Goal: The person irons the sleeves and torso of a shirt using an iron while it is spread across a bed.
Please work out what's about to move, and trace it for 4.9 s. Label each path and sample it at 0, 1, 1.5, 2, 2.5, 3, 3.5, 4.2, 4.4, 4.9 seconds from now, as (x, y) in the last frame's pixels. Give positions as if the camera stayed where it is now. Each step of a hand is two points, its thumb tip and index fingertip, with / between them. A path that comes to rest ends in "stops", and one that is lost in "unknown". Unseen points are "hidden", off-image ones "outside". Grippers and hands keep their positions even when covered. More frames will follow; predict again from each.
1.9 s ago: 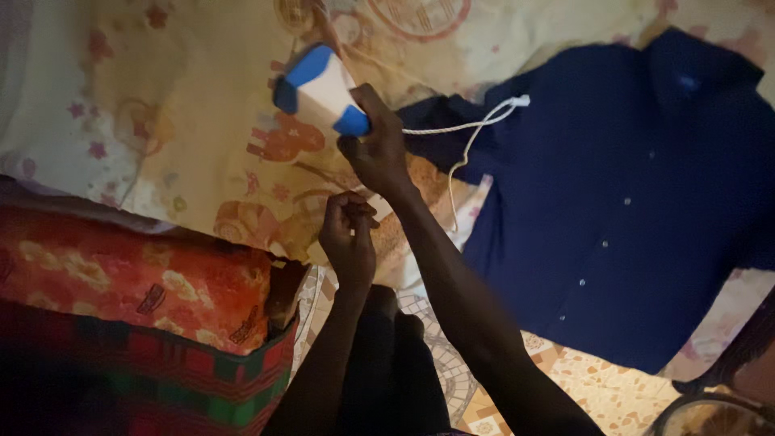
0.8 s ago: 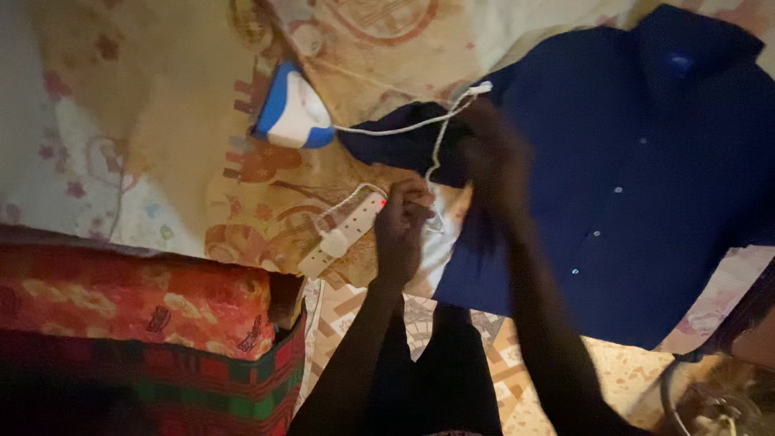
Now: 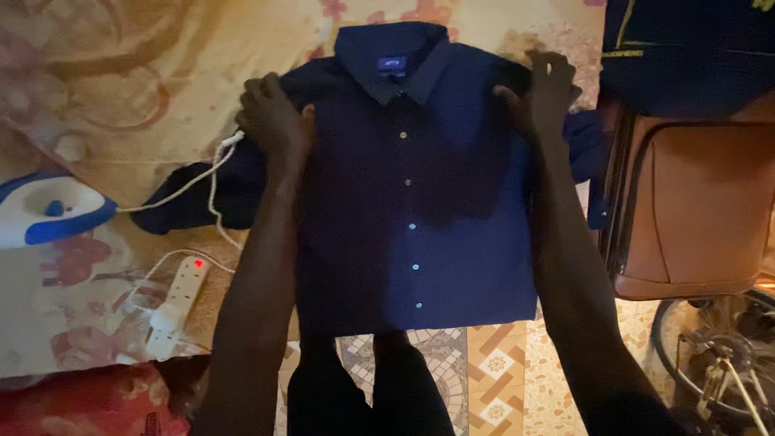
navy button-up shirt: (409, 188) (498, 140) (442, 172) (357, 182) (328, 179) (399, 171) (406, 189) (362, 158) (337, 160) (398, 173)
left hand: (309, 107)/(279, 83) (398, 11)/(391, 15) (247, 195)/(228, 189) (230, 198)/(167, 181) (123, 105)/(103, 100) (247, 158)/(219, 112) (213, 144)/(209, 149) (187, 158)/(175, 148) (175, 162)/(165, 157) unknown
right hand: (493, 90)/(530, 54) (624, 115)/(623, 112) (373, 175)/(377, 163) (279, 180)/(268, 166) (259, 92)/(250, 57) (403, 179)/(418, 157) (393, 219)/(391, 209) (322, 121)/(328, 106) (329, 101)/(330, 88) (316, 104)/(333, 98)

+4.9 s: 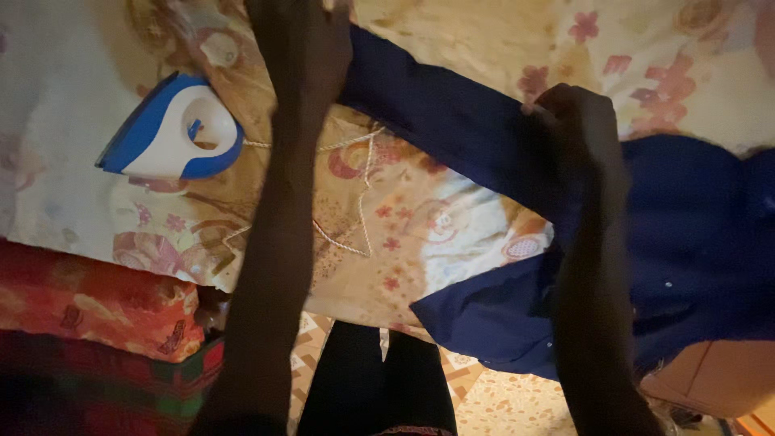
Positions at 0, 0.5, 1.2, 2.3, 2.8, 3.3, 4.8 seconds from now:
navy button-up shirt: (654, 248) (641, 257) (640, 257) (588, 251) (580, 241) (603, 261) (659, 227)
right hand: (526, 112)/(540, 112) (420, 83)/(437, 65) (426, 52)/(435, 46) (638, 143)/(664, 123) (626, 148)/(651, 137) (576, 174)/(584, 172) (468, 47)/(471, 39)

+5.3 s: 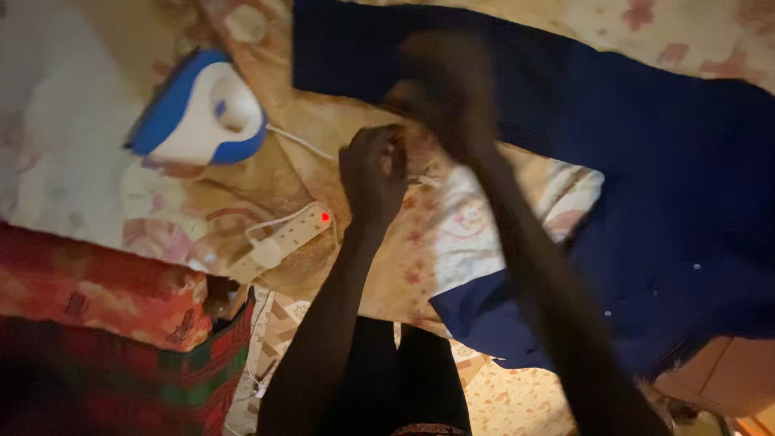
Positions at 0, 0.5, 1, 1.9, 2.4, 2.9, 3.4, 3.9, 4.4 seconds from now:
blue and white iron: (200, 111) (200, 96) (303, 159) (321, 86) (324, 88) (330, 117) (415, 106) (450, 109) (475, 103)
navy button-up shirt: (660, 212) (660, 212) (660, 212) (632, 221) (614, 230) (601, 226) (621, 246) stops
left hand: (404, 145)/(403, 133) (308, 206)/(301, 205) (247, 178)/(239, 169) (282, 69)/(269, 71) (283, 63)/(269, 64) (276, 55)/(259, 57) (347, 80)/(340, 71) (388, 107)/(404, 62) (386, 109)/(396, 56)
right hand: (402, 91)/(416, 51) (244, 148)/(235, 103) (323, 153)/(338, 111) (333, 110)/(322, 59) (336, 84)/(350, 40) (335, 97)/(359, 62) (423, 93)/(454, 76) (443, 97)/(481, 84) (465, 101)/(505, 89)

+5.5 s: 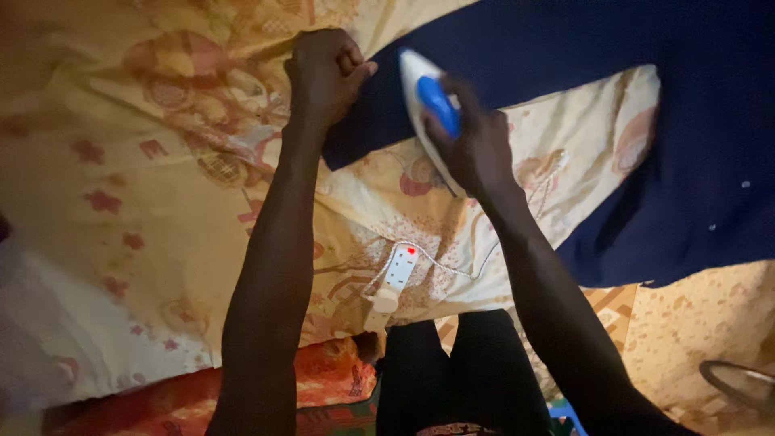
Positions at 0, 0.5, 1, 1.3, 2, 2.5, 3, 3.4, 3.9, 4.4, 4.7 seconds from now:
blue and white iron: (436, 115) (443, 95) (424, 86) (435, 113) (421, 103) (412, 92) (373, 95) (504, 91) (539, 44) (525, 54) (513, 58)
left hand: (372, 63)/(351, 61) (368, 66)/(357, 69) (352, 52)/(345, 54) (349, 52)/(338, 54) (353, 76)/(338, 68) (340, 67)/(326, 58) (327, 72)/(323, 71) (327, 66)/(315, 57) (431, 101)/(423, 40) (438, 6)/outside (421, 16)/(410, 15)
right hand: (424, 108)/(444, 70) (428, 91)/(448, 58) (410, 80)/(431, 46) (425, 118)/(438, 81) (411, 105)/(424, 68) (395, 96)/(405, 62) (358, 93)/(377, 58) (497, 72)/(518, 44) (535, 18)/outside (520, 35)/(546, 12) (499, 44)/(528, 14)

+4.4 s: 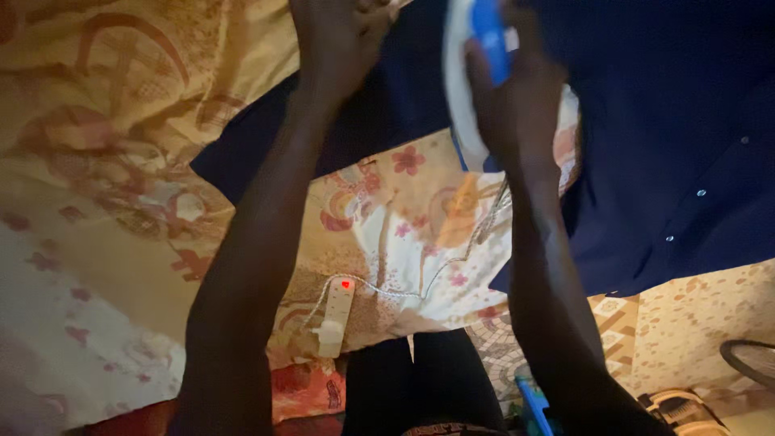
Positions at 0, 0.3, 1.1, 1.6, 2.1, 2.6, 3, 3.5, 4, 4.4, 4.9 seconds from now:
blue and white iron: (480, 70) (465, 76) (462, 84) (450, 76) (450, 78) (440, 77) (431, 56) (418, 48) (391, 62) (438, 93) (434, 75)
left hand: (397, 16)/(380, 9) (380, 26)/(369, 25) (368, 13)/outside (368, 15)/outside (340, 36)/(319, 7) (340, 29)/(328, 2) outside (346, 4)/(323, 3) outside (341, 6)/outside outside
right hand: (473, 51)/(500, 28) (450, 62)/(480, 31) (466, 46)/(496, 21) (447, 42)/(482, 23) (448, 52)/(484, 29) (431, 60)/(464, 32) (422, 16)/outside (403, 18)/outside (387, 53)/(420, 18) (447, 64)/(482, 60) (451, 41)/(477, 54)

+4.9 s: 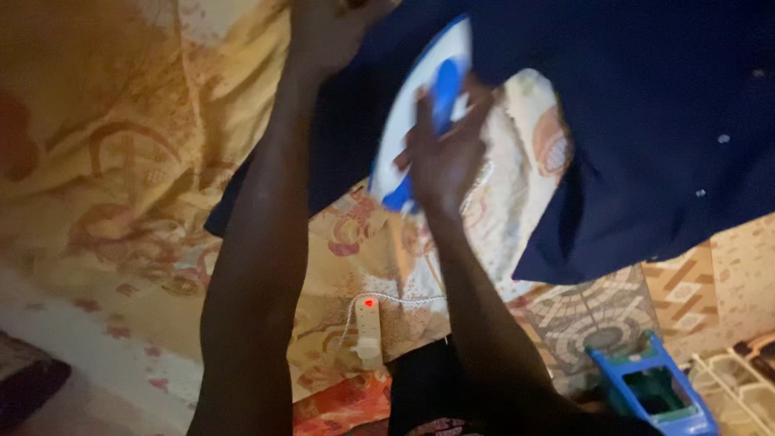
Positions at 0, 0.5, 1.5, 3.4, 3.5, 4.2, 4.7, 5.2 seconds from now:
blue and white iron: (426, 115) (397, 125) (353, 146) (327, 176) (335, 174) (307, 188) (323, 178) (305, 170)
left hand: (389, 3)/outside outside (380, 1)/(372, 7) (272, 68)/(260, 65) (263, 94)/(253, 92) (264, 126)/(251, 131) (277, 136)/(256, 136) (255, 124)/(249, 128)
right hand: (430, 84)/(463, 79) (393, 99)/(428, 94) (340, 127)/(386, 109) (307, 170)/(350, 146) (316, 158)/(356, 139) (290, 182)/(323, 150) (305, 173)/(338, 147) (282, 165)/(315, 138)

